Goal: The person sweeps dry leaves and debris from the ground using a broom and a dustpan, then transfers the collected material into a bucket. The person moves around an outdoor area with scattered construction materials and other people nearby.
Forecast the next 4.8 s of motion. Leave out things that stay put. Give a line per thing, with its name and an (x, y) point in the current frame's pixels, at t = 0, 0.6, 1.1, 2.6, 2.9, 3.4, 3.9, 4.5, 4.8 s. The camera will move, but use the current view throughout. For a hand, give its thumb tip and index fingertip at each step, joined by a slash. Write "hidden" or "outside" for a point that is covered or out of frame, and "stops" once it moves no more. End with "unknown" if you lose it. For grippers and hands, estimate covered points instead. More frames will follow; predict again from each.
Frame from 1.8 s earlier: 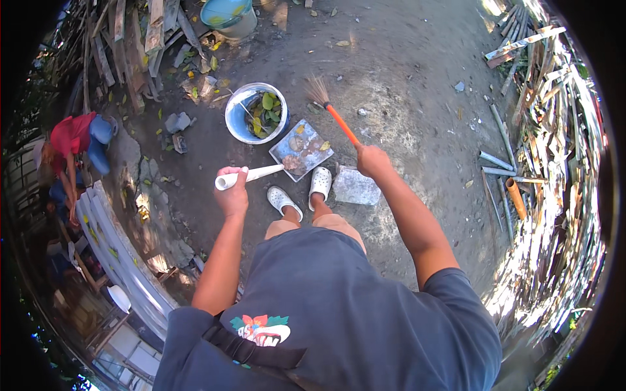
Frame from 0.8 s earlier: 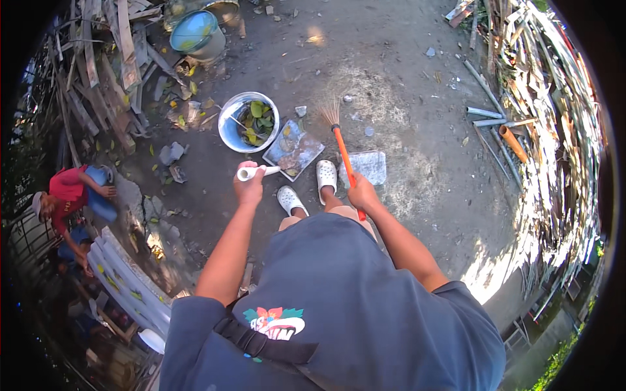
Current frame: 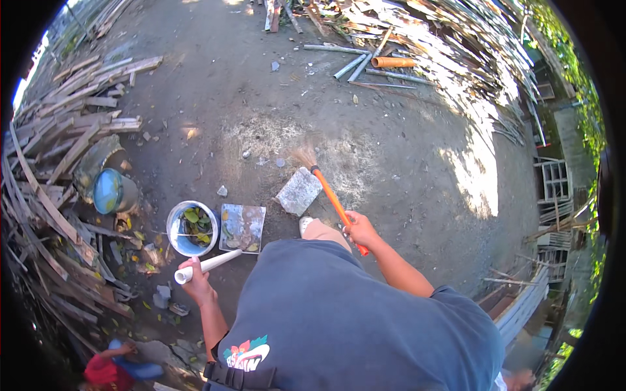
orange-handled stick broom: (330, 195) (400, 149) (408, 108) (356, 38) (347, 57) (341, 51) (326, 70) (323, 86) (329, 62)
metal dustpan with long white handle: (241, 234) (307, 132) (349, 62) (346, 47) (334, 50) (326, 51) (296, 68) (287, 81) (284, 85)
left hand: (193, 258)/(192, 263) (213, 105)/(201, 118) (297, 17)/(287, 21) (318, 37)/(312, 36) (317, 48)/(312, 47) (303, 53)/(299, 53) (282, 66)/(277, 67) (275, 88)/(270, 89) (258, 99)/(255, 102)
right hand: (345, 230)/(345, 213) (398, 174)/(400, 167) (414, 128)/(413, 124) (371, 49)/(364, 47) (364, 66)/(359, 66) (362, 63)/(355, 58) (348, 77)/(342, 77) (343, 92)/(337, 91) (357, 69)/(348, 68)

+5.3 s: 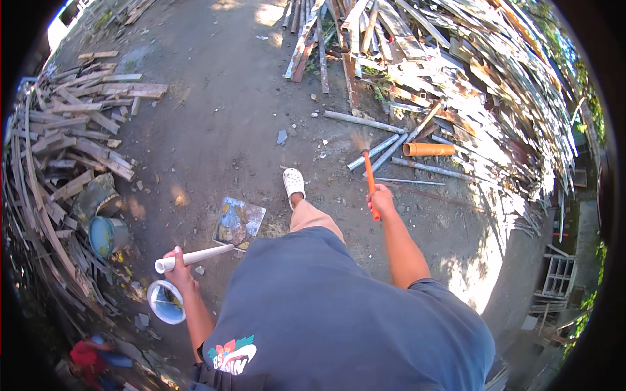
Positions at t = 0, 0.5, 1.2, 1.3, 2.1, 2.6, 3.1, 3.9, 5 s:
orange-handled stick broom: (370, 173) (395, 121) (345, 101) (344, 98) (316, 89) (301, 100) (289, 96) (304, 104) (285, 92)
metal dustpan with long white handle: (239, 227) (250, 150) (270, 96) (270, 96) (258, 95) (256, 96) (255, 98) (250, 100) (216, 133)
left hand: (176, 248)/(175, 252) (159, 167)/(157, 174) (206, 93)/(200, 98) (209, 91)/(203, 95) (230, 89)/(223, 90) (228, 95)/(222, 96) (222, 101)/(216, 102) (228, 102)/(221, 103) (167, 175)/(168, 181)
right hand: (370, 196)/(371, 188) (389, 135)/(388, 137) (365, 129)/(361, 121) (363, 123)/(359, 115) (332, 106)/(327, 102) (324, 109)/(317, 108) (307, 105)/(301, 105) (330, 114)/(322, 112) (322, 105)/(313, 99)

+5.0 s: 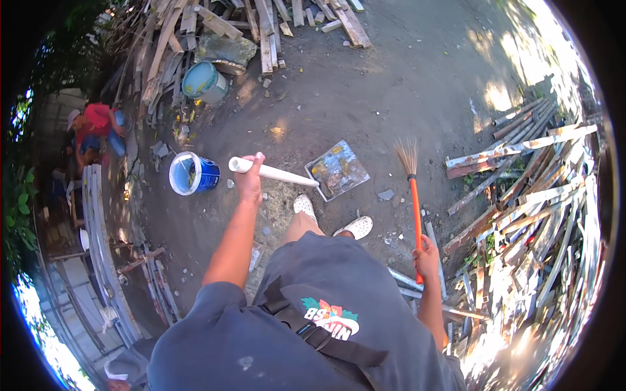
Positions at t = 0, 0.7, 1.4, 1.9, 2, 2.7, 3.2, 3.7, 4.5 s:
orange-handled stick broom: (416, 205) (324, 140) (253, 99) (182, 108) (175, 115) (174, 149) (181, 154) (180, 154) (251, 67)
metal dustpan with long white handle: (332, 173) (154, 205) (120, 152) (110, 160) (105, 166) (147, 215) (173, 208) (165, 209) (172, 204)
blue paint bucket with white rim: (194, 173) (194, 173) (194, 173) (194, 173) (194, 173) (194, 173) (187, 173) (185, 179) (221, 118)
left hand: (260, 156)/(258, 160) (93, 212)/(98, 218) (136, 109)/(132, 108) (120, 120)/(117, 121) (113, 126)/(110, 127) (111, 273)/(115, 273) (152, 260)/(156, 262) (155, 247)/(156, 250) (144, 197)/(147, 202)
right hand: (415, 254)/(421, 236) (345, 181)/(349, 166) (266, 119)/(270, 111) (201, 111)/(200, 106) (193, 118)/(191, 112) (198, 150)/(205, 146) (199, 159)/(202, 152) (197, 164)/(201, 160) (241, 126)/(252, 124)

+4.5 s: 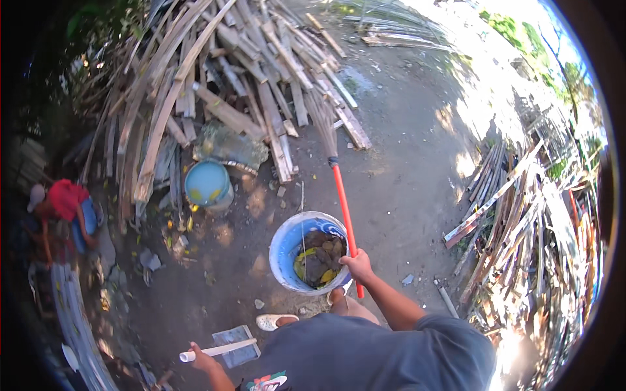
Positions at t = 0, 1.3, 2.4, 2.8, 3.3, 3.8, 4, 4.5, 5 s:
orange-handled stick broom: (342, 195) (506, 217) (494, 117) (483, 93) (461, 62) (435, 29) (420, 20) (380, 0) outside
metal dustpan with long white handle: (235, 346) (424, 94) (430, 46) (426, 35) (418, 24) (399, 9) (389, 6) outside outside
blue paint bucket with white rim: (312, 253) (479, 205) (475, 112) (466, 91) (447, 61) (424, 31) (410, 22) (378, 4) outside
left hand: (190, 342)/(193, 346) (389, 37)/(385, 40) (410, 15)/(408, 16) (407, 5)/(406, 8) outside outside outside outside outside
right hand: (344, 262)/(350, 258) (498, 212)/(494, 216) (489, 116)/(487, 117) (477, 93)/(475, 93) (457, 64)/(457, 66) (432, 33)/(432, 34) (419, 24)/(419, 25) (383, 6)/(384, 7) outside

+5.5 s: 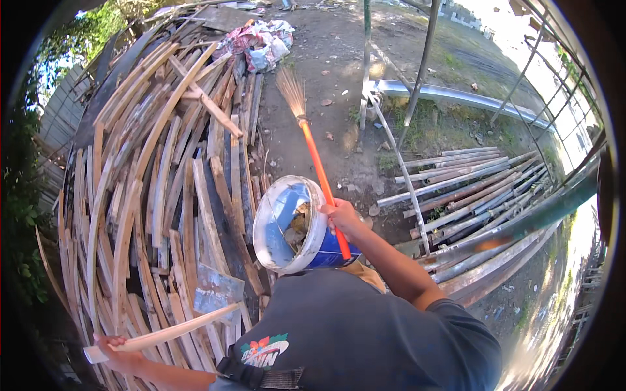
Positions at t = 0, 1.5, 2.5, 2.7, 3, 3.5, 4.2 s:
orange-handled stick broom: (317, 162) (348, 24) (379, 21) (377, 15) (375, 8) outside outside
metal dustpan with long white handle: (218, 296) (262, 47) (295, 12) (300, 8) (308, 7) (313, 1) outside
blue paint bucket with white rim: (298, 227) (327, 36) (361, 27) (360, 21) (360, 14) (360, 4) outside
left hand: (95, 331)/(107, 339) outside outside outside outside outside outside
right hand: (318, 206)/(321, 206) (341, 33)/(342, 35) (372, 24)/(371, 26) (371, 19)/(371, 20) (369, 11)/(369, 12) (368, 1)/(368, 2) outside

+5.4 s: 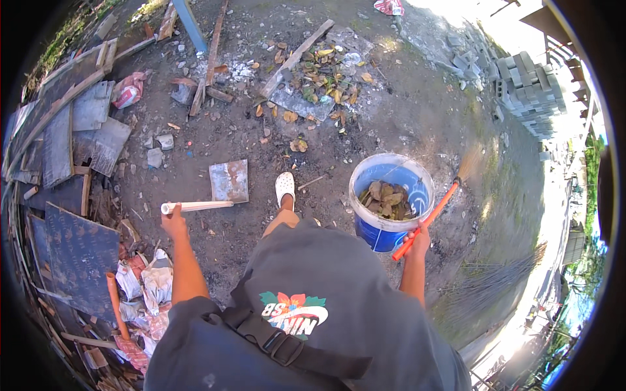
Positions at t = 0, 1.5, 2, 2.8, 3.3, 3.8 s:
orange-handled stick broom: (441, 205) (518, 198) (519, 184) (520, 140) (518, 148) (416, 58)
metal dustpan with long white handle: (227, 188) (226, 167) (226, 167) (226, 167) hidden hidden
blue paint bucket with white rim: (391, 199) (428, 92) (439, 18) (431, 0) outside (370, 18)
left hand: (176, 206)/(168, 205) (402, 69)/(391, 58) (390, 10)/(390, 13) outside/(385, 2) (369, 12)/(362, 3) (372, 31)/(362, 22)
right hand: (419, 219)/(417, 224) (486, 206)/(487, 206) (485, 191)/(486, 191) (480, 156)/(477, 158) (480, 147)/(479, 149) (407, 102)/(410, 105)

